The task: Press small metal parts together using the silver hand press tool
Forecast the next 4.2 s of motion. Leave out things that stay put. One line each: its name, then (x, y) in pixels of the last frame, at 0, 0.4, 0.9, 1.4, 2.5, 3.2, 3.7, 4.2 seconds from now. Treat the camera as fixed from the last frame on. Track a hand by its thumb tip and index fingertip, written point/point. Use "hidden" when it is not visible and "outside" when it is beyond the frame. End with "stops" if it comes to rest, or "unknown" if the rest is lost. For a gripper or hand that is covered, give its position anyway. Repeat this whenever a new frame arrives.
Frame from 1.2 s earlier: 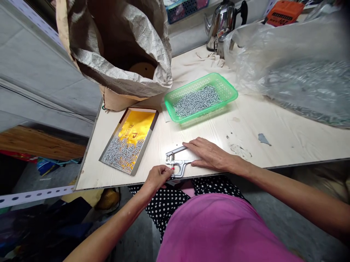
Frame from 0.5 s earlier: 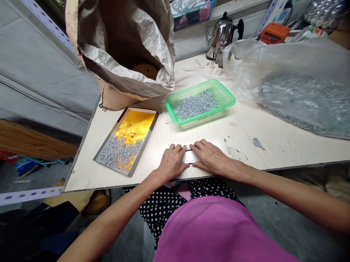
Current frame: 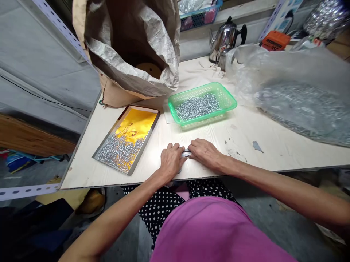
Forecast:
silver hand press tool: (185, 155) (171, 158) (174, 159) (164, 169) (174, 162) stops
left hand: (186, 158)/(184, 150) (197, 174)/(194, 160) (204, 190)/(198, 178) (122, 146)/(125, 144) (132, 145)/(135, 146) (162, 167)/(162, 166) (165, 168)/(164, 168) (167, 168)/(166, 172)
right hand: (190, 155)/(191, 151) (188, 144)/(189, 143) (163, 169)/(166, 168) (150, 148)/(148, 149) (187, 164)/(182, 163) (186, 165)/(185, 162) stops

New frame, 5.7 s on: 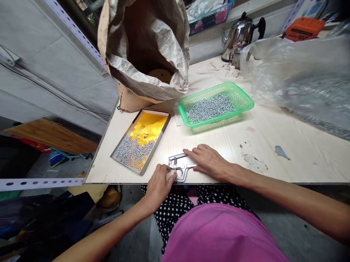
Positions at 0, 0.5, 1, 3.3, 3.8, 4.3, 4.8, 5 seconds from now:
silver hand press tool: (183, 165) (191, 164) (188, 157) (173, 164) (178, 163) (178, 159) (184, 160) (185, 159)
left hand: (177, 174)/(173, 170) (193, 171)/(190, 154) (191, 161)/(187, 157) (198, 170)/(201, 163) (194, 160)/(201, 152) (179, 169)/(183, 167) (177, 166)/(177, 169) (180, 165)/(179, 171)
right hand: (194, 167)/(185, 152) (200, 166)/(188, 151) (195, 155)/(194, 157) unknown

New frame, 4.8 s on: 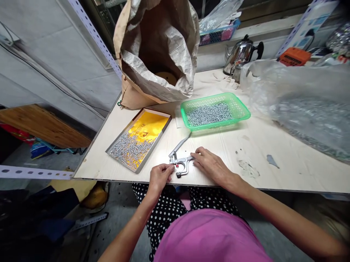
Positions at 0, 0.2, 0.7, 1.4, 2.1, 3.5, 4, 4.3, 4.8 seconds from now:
silver hand press tool: (183, 160) (183, 159) (184, 160) (185, 164) (183, 163) (180, 159) (177, 164) (179, 167) (175, 162)
left hand: (176, 165)/(175, 169) (178, 165)/(176, 171) (181, 169)/(178, 177) (185, 174)/(180, 182) (182, 172)/(178, 182) (202, 173)/(199, 158) (215, 188)/(205, 167) (216, 190)/(204, 170) (200, 173)/(195, 158)
right hand: (196, 161)/(192, 157) (196, 161)/(192, 158) (196, 158)/(196, 160) (195, 165)/(182, 145) (192, 163)/(191, 151) (199, 159)/(194, 145) (185, 148)/(185, 149) (170, 174)/(172, 174) (189, 113)/(188, 112)

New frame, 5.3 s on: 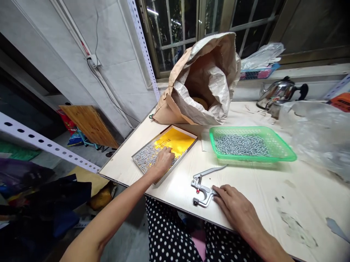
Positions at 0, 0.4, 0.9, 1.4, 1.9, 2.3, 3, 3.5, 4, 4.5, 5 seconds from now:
silver hand press tool: (206, 189) (206, 188) (205, 186) (206, 187) (205, 190) (206, 193) (206, 194) (205, 193) (217, 194) (216, 195) (210, 194)
left hand: (173, 156)/(172, 160) (178, 155)/(179, 157) (197, 189)/(194, 194) (199, 192)/(194, 197) (202, 199)/(195, 203) (204, 204)/(194, 208) (203, 205)/(195, 209) (201, 197)/(196, 201) (217, 203)/(216, 182) (216, 196)/(213, 193) (207, 197)/(205, 178)
right hand: (217, 196)/(213, 188) (220, 193)/(214, 189) (220, 194)/(215, 191) (220, 193)/(216, 191) (220, 194)/(215, 194) (220, 199)/(216, 198) (217, 203)/(212, 173) (218, 202)/(216, 185) (226, 209)/(221, 182) (224, 198)/(226, 198) (224, 204)/(218, 187)

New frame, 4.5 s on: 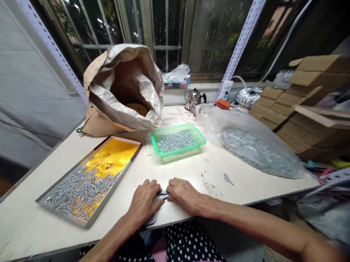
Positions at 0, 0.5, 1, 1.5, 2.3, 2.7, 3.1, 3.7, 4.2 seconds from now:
silver hand press tool: (161, 197) (154, 200) (151, 195) (159, 193) (158, 190) (156, 194) (156, 196) stops
left hand: (161, 198)/(159, 196) (150, 206)/(145, 187) (131, 219)/(124, 203) (138, 201)/(140, 205) (148, 193)/(143, 203) (151, 134)/(149, 128) (99, 174)/(101, 176) (106, 175)/(107, 177) (119, 181)/(123, 181)
right hand: (168, 197)/(170, 196) (168, 203)/(160, 189) (165, 195)/(165, 197) (170, 193)/(169, 195) (169, 189)/(170, 191) (167, 193)/(168, 194) (167, 195)/(166, 196) stops

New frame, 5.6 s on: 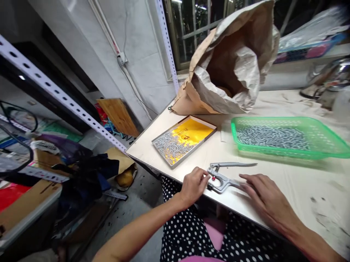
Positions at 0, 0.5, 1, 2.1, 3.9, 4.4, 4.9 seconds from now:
left hand: (208, 177)/(209, 177) (208, 177)/(207, 175) (210, 177)/(208, 176) (211, 175)/(210, 174) (214, 171)/(214, 172) (206, 173)/(206, 173) (207, 174)/(208, 175)
right hand: (242, 187)/(239, 178) (246, 198)/(240, 190) (255, 230)/(248, 218) (267, 210)/(276, 199) (252, 206)/(249, 196) unknown

